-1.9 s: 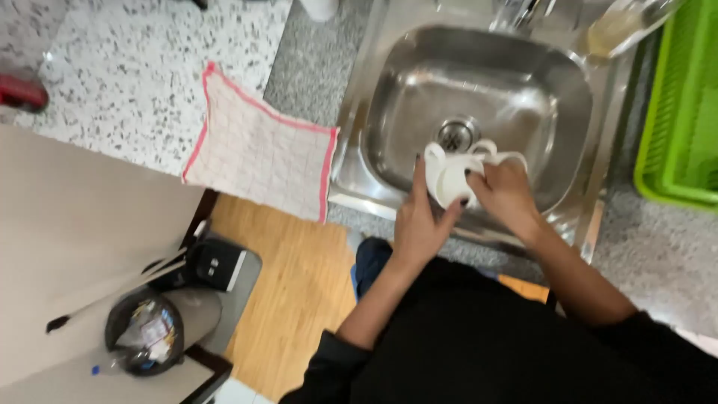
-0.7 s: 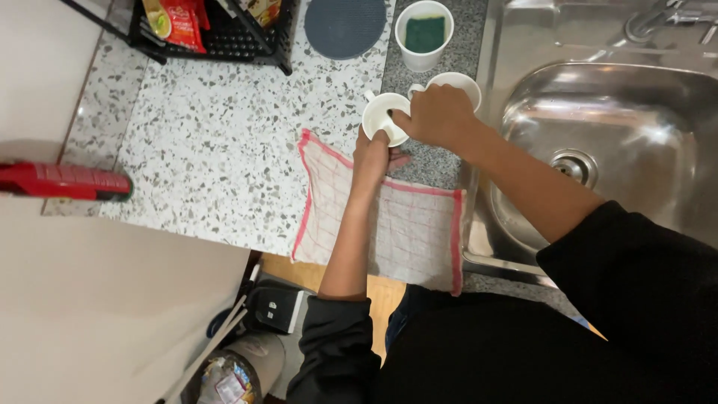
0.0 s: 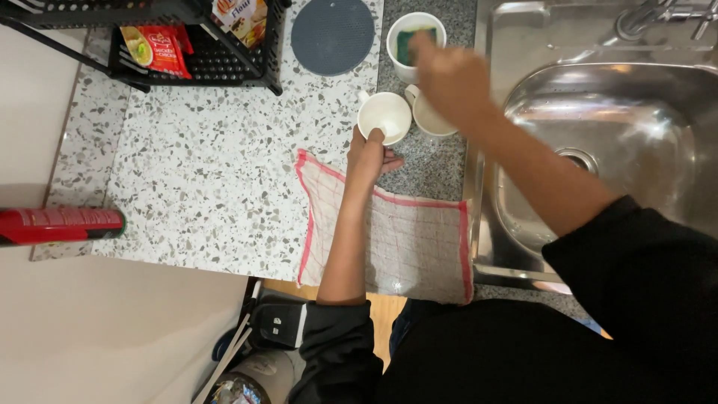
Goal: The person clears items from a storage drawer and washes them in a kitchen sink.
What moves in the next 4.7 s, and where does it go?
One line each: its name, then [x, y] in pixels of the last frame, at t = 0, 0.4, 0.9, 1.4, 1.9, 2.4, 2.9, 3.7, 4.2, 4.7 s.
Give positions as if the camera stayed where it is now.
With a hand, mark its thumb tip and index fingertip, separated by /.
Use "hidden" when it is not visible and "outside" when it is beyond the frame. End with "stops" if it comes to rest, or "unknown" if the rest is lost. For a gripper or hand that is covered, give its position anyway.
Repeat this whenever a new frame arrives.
white cup with green sponge: [414, 45] [421, 44] [523, 15] [527, 8] [527, 8] hidden hidden hidden hidden hidden
left hand: [377, 133]/[369, 120] [377, 120]/[362, 118] [394, 205]/[363, 180] [551, 297]/[560, 279] outside outside outside outside outside outside
right hand: [422, 43]/[420, 54] [443, 59]/[439, 54] [531, 35]/[533, 35] [544, 121]/[547, 119] outside outside outside outside outside outside

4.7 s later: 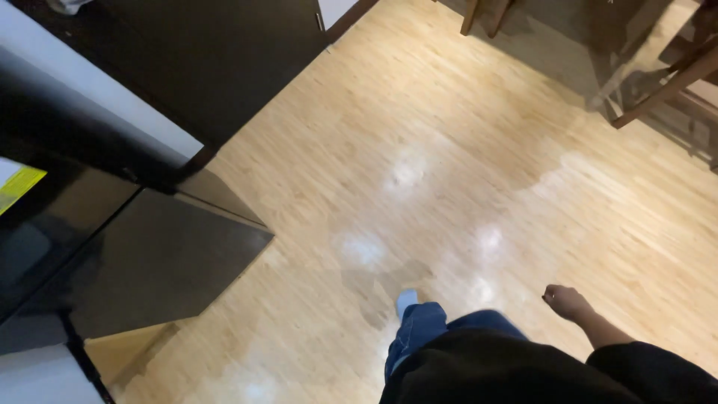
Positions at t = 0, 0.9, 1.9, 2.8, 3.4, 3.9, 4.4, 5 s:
left hand: [339, 323]/[333, 319] [536, 213]/[532, 214] outside outside outside outside outside/[715, 355] outside
right hand: [540, 295]/[543, 298] [709, 212]/[704, 214] outside outside outside outside outside outside

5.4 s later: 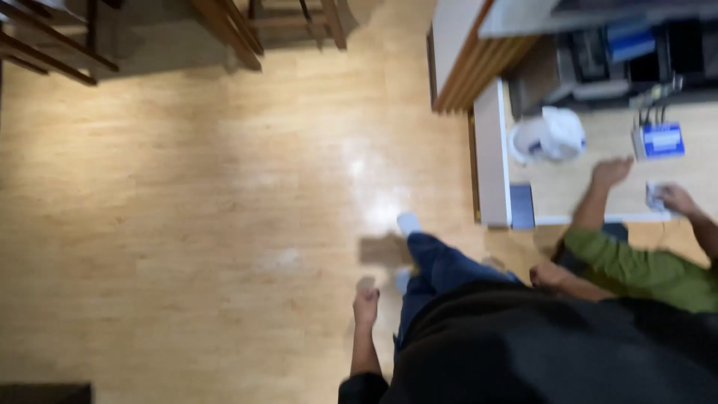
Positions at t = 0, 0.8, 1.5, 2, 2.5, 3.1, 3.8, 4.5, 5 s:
left hand: [375, 288]/[374, 287] [436, 348]/[435, 347] outside [498, 396]/[497, 394] outside outside outside outside outside
right hand: [520, 277]/[521, 282] [592, 336]/[585, 340] [615, 348]/[605, 353] [648, 320]/[647, 322] [607, 272]/[608, 266] [485, 268]/[482, 258] [373, 318]/[375, 308] outside outside

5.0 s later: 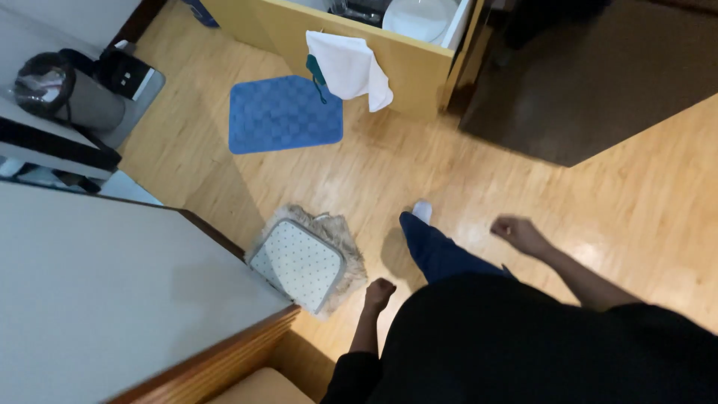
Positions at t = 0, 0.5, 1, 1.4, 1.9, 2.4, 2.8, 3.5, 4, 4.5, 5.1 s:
white mug: hidden hidden [305, 33] [305, 33] [305, 33] [309, 48] [308, 42] outside outside outside outside
white mug: hidden hidden [328, 43] [328, 43] [328, 43] [333, 59] [334, 51] outside outside outside outside
left hand: [398, 286]/[393, 283] [358, 164]/[361, 163] [279, 58]/[284, 53] [307, 0]/outside [324, 41]/[320, 46] [328, 55]/[325, 58] [326, 48]/[327, 54] outside outside outside outside
right hand: [493, 229]/[490, 229] [403, 26]/[397, 17] [404, 36]/[406, 32] [392, 74]/[395, 74] [378, 73]/[378, 77] [382, 68]/[378, 74] [377, 67]/[376, 73] [374, 57]/[369, 62] outside outside outside

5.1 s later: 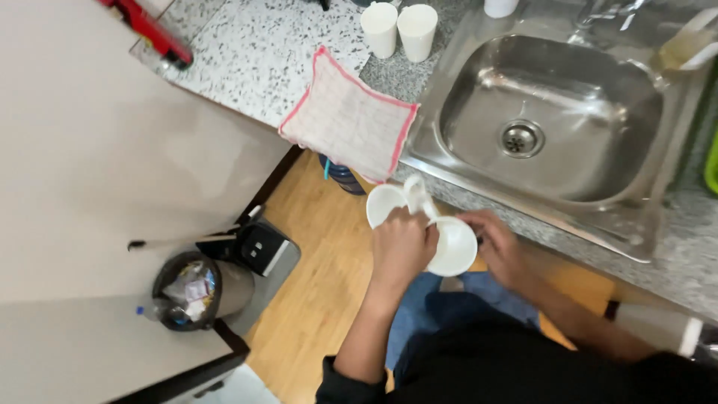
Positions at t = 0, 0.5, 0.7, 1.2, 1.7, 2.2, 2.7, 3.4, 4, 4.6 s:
small white mug: [379, 29] [379, 29] [379, 29] [379, 29] [379, 29] [392, 21] outside stops
tall white mug: [416, 31] [416, 31] [422, 29] outside outside stops
white mug: [389, 206] [344, 87] [328, 66] [315, 50] [321, 45] [326, 41] [343, 36] outside outside outside
white mug: [450, 246] [390, 119] [367, 99] [344, 82] [348, 76] [355, 71] [370, 70] [428, 20] outside outside
left hand: [430, 230]/[423, 226] [379, 109]/[374, 109] [358, 91]/[356, 93] [337, 75]/[332, 83] [341, 71]/[343, 70] [348, 67]/[344, 68] [364, 62]/[361, 63] [419, 16]/[415, 21] outside/[422, 7] outside
right hand: [480, 244]/[460, 216] [430, 78]/[429, 45] [415, 50]/[415, 11] [440, 0]/outside outside [386, 31]/[391, 29] outside [416, 35]/[421, 18] [429, 18]/[441, 17] [435, 14]/outside

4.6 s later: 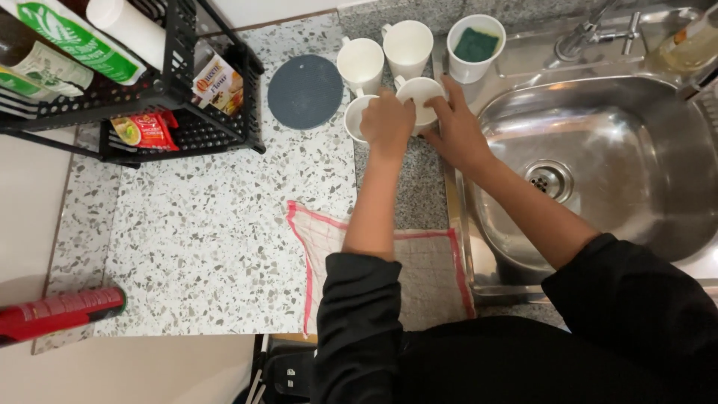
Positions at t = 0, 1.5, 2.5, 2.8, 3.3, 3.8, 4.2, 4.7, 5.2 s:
white dishcloth with pink trim: [387, 273] [268, 267] [632, 348] [632, 348] [632, 348] [632, 348] [632, 348] [632, 348] hidden
left hand: [407, 103]/[390, 103] [282, 229]/[250, 217] outside outside outside outside outside outside outside
right hand: [423, 128]/[427, 105] [453, 321]/[445, 308] outside outside outside outside outside outside outside

